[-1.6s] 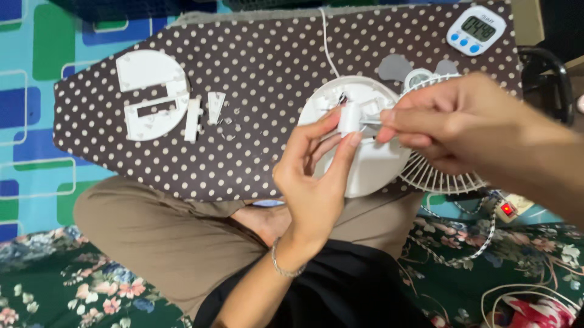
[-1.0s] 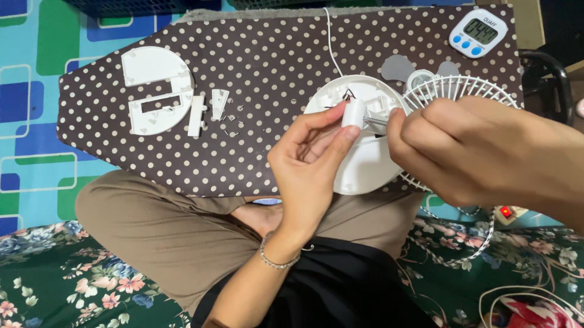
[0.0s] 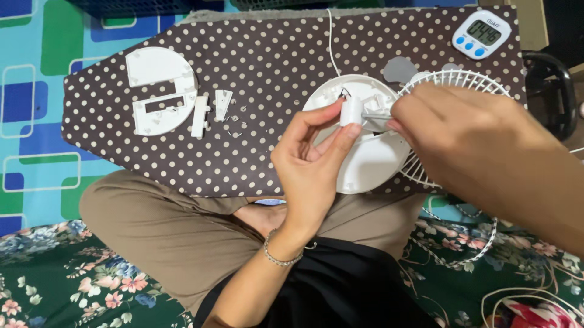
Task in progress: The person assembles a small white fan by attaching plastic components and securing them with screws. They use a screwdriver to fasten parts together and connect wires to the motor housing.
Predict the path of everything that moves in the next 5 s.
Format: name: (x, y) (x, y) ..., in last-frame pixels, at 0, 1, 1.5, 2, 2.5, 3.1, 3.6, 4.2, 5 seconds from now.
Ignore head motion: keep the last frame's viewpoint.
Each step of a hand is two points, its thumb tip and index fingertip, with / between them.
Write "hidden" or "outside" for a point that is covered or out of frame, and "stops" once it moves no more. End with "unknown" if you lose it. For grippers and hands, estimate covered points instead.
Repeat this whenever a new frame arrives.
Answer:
white fan body with stem and grille: (370, 146) (365, 144) (365, 141) (372, 140) (377, 129) (384, 117) (375, 113) (363, 112) (370, 124)
black-handled screwdriver: (385, 118) (405, 118) (390, 113) (415, 115) (415, 124) (409, 139) (404, 174) (411, 166) (409, 140)
left hand: (353, 128)/(340, 107) (354, 131)/(338, 102) (354, 132)/(341, 109) (354, 131)/(341, 103) (341, 138)/(333, 108) (345, 147)/(332, 118) (354, 161)/(341, 130) (355, 160)/(338, 130) (363, 146)/(350, 124)
right hand: (400, 132)/(411, 122) (394, 135)/(404, 115) (399, 127)/(404, 115) (408, 124)/(426, 108) (443, 152)/(434, 108) (449, 169)/(429, 124) (429, 193)/(423, 166) (425, 185)/(427, 157) (425, 141)/(435, 141)

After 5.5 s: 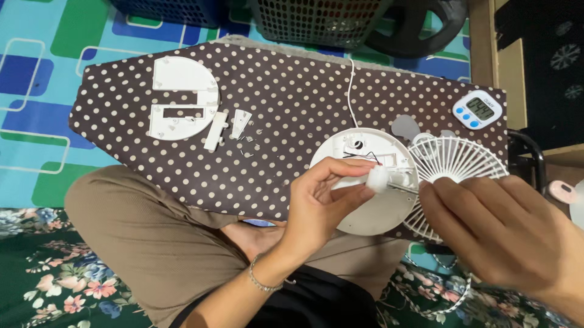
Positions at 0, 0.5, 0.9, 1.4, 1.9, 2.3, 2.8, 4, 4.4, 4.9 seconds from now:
white fan body with stem and grille: (368, 182) (356, 188) (348, 198) (345, 208) (356, 210) (368, 191) (354, 182) (332, 170) (321, 166) (313, 167)
black-handled screwdriver: (415, 191) (433, 189) (444, 195) (467, 182) (416, 235) (422, 190) (379, 171) (347, 149) (332, 149) (326, 154)
left hand: (370, 193)/(367, 172) (379, 197)/(374, 176) (375, 215)/(399, 188) (373, 216)/(385, 198) (367, 221)/(384, 201) (362, 207)/(352, 175) (345, 175)/(339, 143) (308, 159)/(303, 134) (304, 157)/(298, 132) (290, 153)/(294, 130)
right hand: (457, 224)/(433, 189) (434, 195)/(442, 191) (449, 210)/(451, 192) (459, 193)/(461, 175) (388, 211)/(409, 200) (393, 196)/(408, 160) (382, 181)/(374, 149) (377, 162)/(358, 139) (338, 162)/(365, 161) (347, 168)/(351, 159)

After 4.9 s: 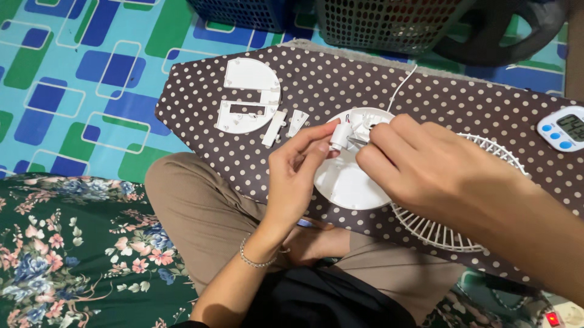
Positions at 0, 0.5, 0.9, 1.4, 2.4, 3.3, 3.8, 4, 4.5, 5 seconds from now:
black-handled screwdriver: (362, 144) (371, 143) (366, 151) (358, 145) (374, 154) (369, 154) (370, 152) (362, 148) (369, 152) (362, 148)
left hand: (330, 146)/(337, 126) (345, 147)/(337, 125) (343, 146)/(335, 124) (344, 148)/(332, 124) (342, 156)/(340, 132) stops
right hand: (382, 161)/(387, 151) (378, 149)/(395, 144) (405, 170)/(391, 145) (365, 150)/(392, 157) (408, 176)/(403, 157) (381, 181)/(401, 167) (375, 161)/(397, 157) (375, 162)/(396, 142) (404, 172)/(401, 166) (381, 166)/(393, 136)

